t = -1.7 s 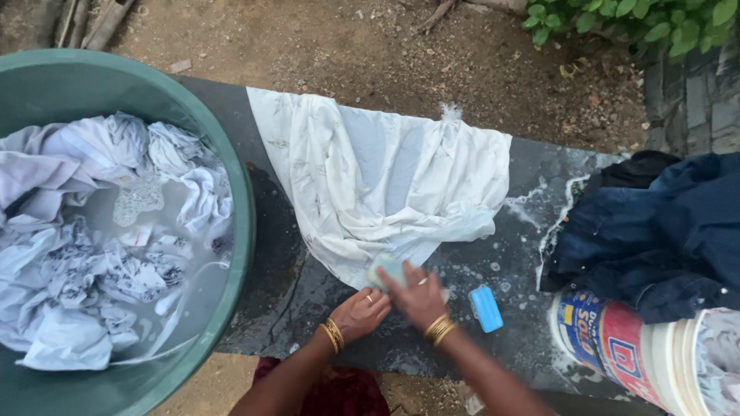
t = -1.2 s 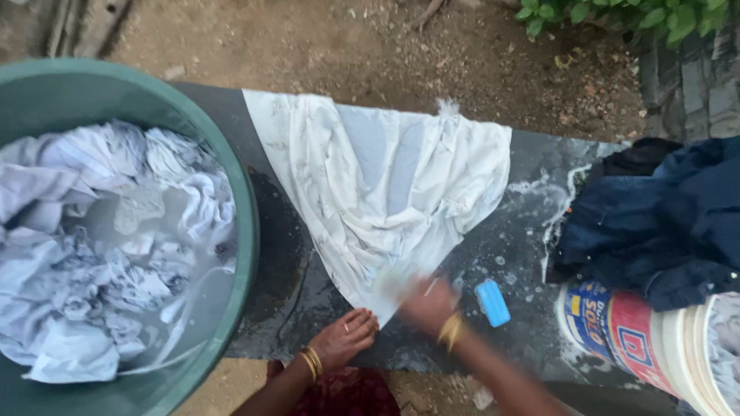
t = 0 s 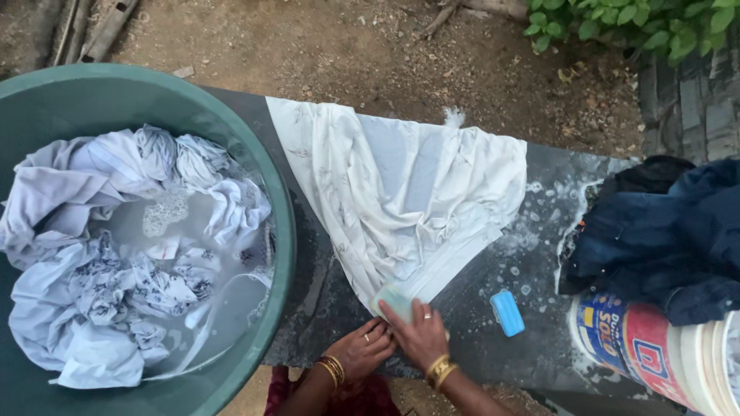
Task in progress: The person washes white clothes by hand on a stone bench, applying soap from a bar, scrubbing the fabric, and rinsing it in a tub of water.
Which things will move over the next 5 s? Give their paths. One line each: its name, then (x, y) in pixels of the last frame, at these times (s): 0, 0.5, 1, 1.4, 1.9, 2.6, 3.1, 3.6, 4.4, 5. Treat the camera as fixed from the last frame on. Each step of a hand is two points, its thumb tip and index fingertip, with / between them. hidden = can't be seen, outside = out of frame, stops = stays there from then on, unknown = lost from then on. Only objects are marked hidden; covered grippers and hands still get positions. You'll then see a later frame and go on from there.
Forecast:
pale green scrub brush: (395, 304) (393, 295) (413, 280) (396, 298) (394, 294) (487, 219) (461, 227) (457, 238) (488, 212) (479, 213)
right hand: (410, 301)/(414, 283) (418, 299)/(413, 284) (416, 290)/(426, 275) (409, 313)/(403, 291) (405, 313)/(389, 299) (473, 233)/(481, 210) (450, 245)/(453, 221) (450, 258)/(448, 236) (478, 228)/(477, 204) (458, 229)/(472, 221)

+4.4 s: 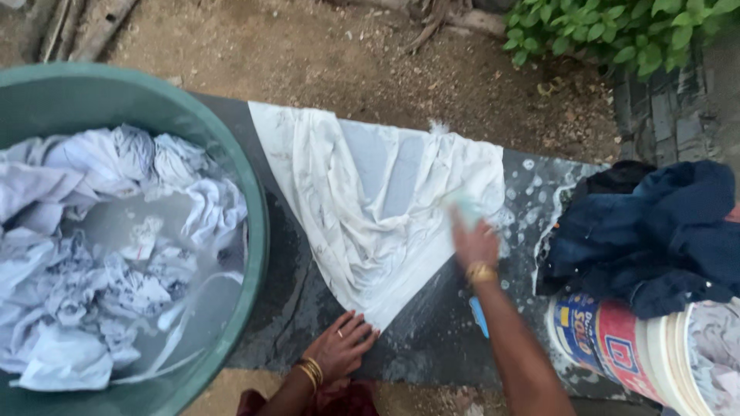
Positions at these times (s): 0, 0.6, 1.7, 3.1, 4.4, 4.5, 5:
pale green scrub brush: (465, 214) (456, 215) (374, 301) (424, 237) (448, 220) (471, 207) (515, 213)
left hand: (358, 362)/(375, 332) (359, 361)/(374, 334) (361, 357)/(370, 340) (361, 355)/(376, 332) (359, 356)/(372, 331) (357, 356)/(372, 331) (364, 343)/(378, 328)
right hand: (455, 229)/(454, 206) (437, 231)/(450, 224) (391, 310)/(385, 283) (422, 263)/(419, 236) (443, 244)/(440, 218) (453, 225)/(462, 200) (491, 225)/(504, 206)

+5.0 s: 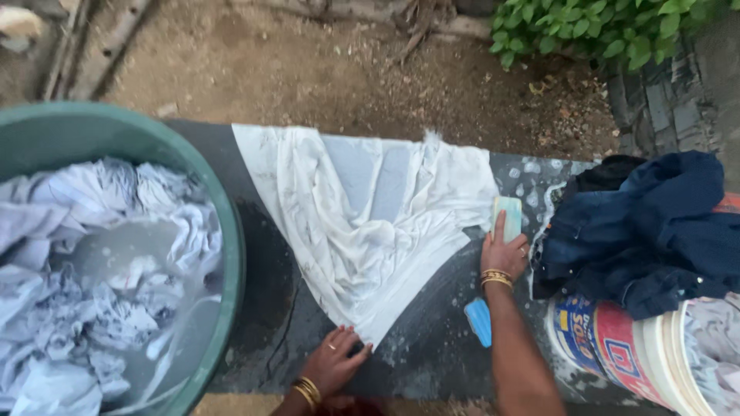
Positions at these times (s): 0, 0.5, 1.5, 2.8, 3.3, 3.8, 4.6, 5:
white cloth garment: (362, 220) (362, 216) (368, 226) (371, 224) (373, 215) (371, 214) (373, 230) (369, 226)
pale green scrub brush: (506, 221) (501, 222) (386, 276) (522, 197) (446, 199) (448, 181) (431, 246) (454, 171)
left hand: (356, 360)/(369, 344) (422, 283)/(425, 268) (414, 353)/(426, 332) (463, 282)/(469, 265) (447, 319)/(458, 288) (446, 313)/(456, 284) (450, 317)/(458, 294) (447, 317)/(456, 291)
right hand: (483, 234)/(495, 214) (487, 239)/(504, 214) (409, 275)/(392, 267) (496, 209)/(505, 201) (455, 216)/(452, 190) (455, 196)/(460, 169) (442, 262)/(431, 242) (450, 193)/(449, 170)

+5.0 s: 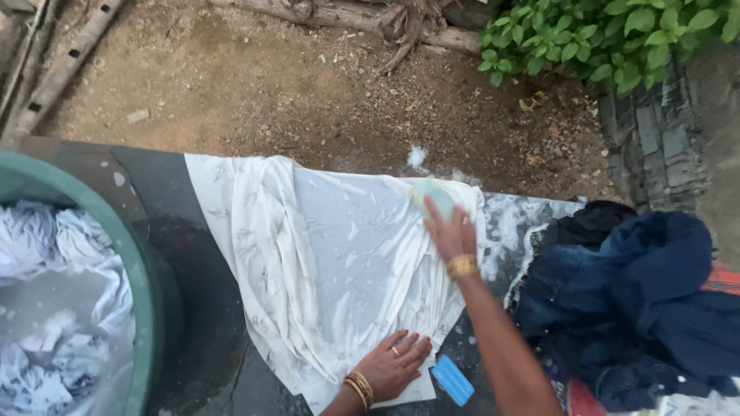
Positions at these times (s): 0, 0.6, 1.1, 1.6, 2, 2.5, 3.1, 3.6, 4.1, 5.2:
white cloth garment: (335, 268) (332, 270) (332, 267) (344, 261) (344, 259) (341, 254) stops
pale green scrub brush: (434, 201) (476, 189) (500, 243) (510, 227) (483, 228) (476, 224) (505, 302) stops
blue soap bar: (452, 380) (452, 380) (452, 380) (452, 380) (452, 380) (452, 380) (456, 354) (468, 245) (477, 235) (432, 265)
left hand: (417, 374)/(427, 346) (425, 380)/(429, 345) (411, 326)/(395, 293) (379, 287)/(377, 257) (381, 285)/(378, 254) (380, 285)/(376, 255) (388, 283)/(379, 252) (384, 282)/(380, 252) stops
right hand: (428, 228)/(426, 204) (460, 204)/(475, 184) (480, 253)/(500, 232) (493, 236)/(514, 219) (475, 248)/(486, 226) (468, 243)/(478, 221) (443, 357)/(451, 336) (448, 244)/(458, 238) (455, 245)/(470, 234) (425, 269)/(429, 255)

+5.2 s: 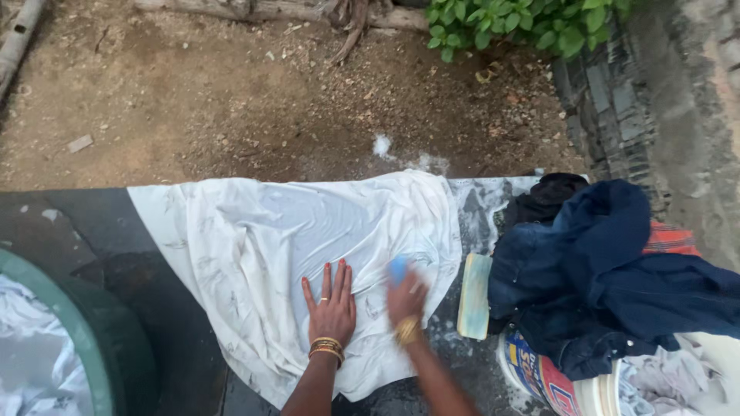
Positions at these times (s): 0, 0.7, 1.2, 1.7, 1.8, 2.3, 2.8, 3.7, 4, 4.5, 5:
pale green scrub brush: (474, 296) (471, 275) (460, 221) (447, 216) (371, 269) (362, 276) (370, 269) (363, 272) (456, 219) (456, 229) (446, 225)
blue soap bar: (399, 270) (437, 329) stops
right hand: (394, 272)/(397, 257) (454, 279)/(475, 258) (441, 226)/(453, 208) (435, 226)/(450, 239) (402, 256)/(415, 253) (370, 285)/(378, 273) (378, 284)/(372, 264) (368, 284)/(373, 267) (439, 227)/(459, 240) (432, 230)/(455, 242) (432, 228)/(445, 246)

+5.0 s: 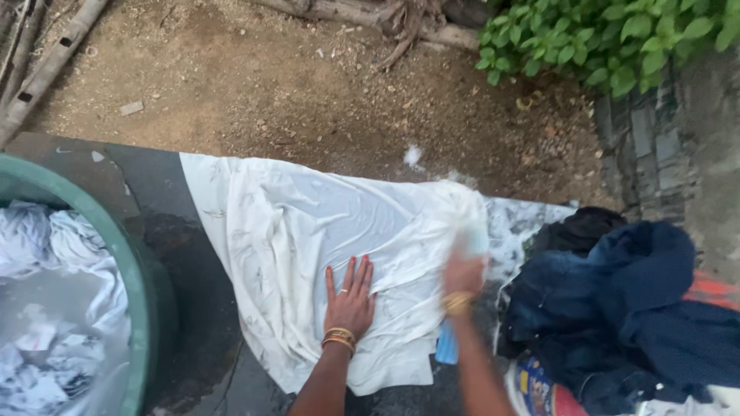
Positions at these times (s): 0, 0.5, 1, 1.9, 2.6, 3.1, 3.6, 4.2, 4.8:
pale green scrub brush: (473, 240) (501, 282) (488, 359) stops
blue soap bar: (446, 343) (446, 343) (428, 310) (398, 258) (393, 252) (418, 284) (419, 292) (309, 260) (282, 264)
left hand: (372, 294)/(369, 261) (373, 297)/(376, 267) (461, 337)/(463, 324) (258, 306)/(254, 286) (243, 280)/(233, 255) (250, 278)/(245, 255) (252, 283)/(248, 261) (243, 295)/(248, 259) (244, 289)/(235, 261)
right hand: (459, 241)/(468, 261) (481, 286)/(504, 270) (436, 324)/(452, 315) (380, 262)/(392, 250) (388, 239)/(402, 238) (415, 281)/(429, 275) (397, 278)/(409, 270) (302, 264)/(308, 252) (301, 268)/(309, 259)

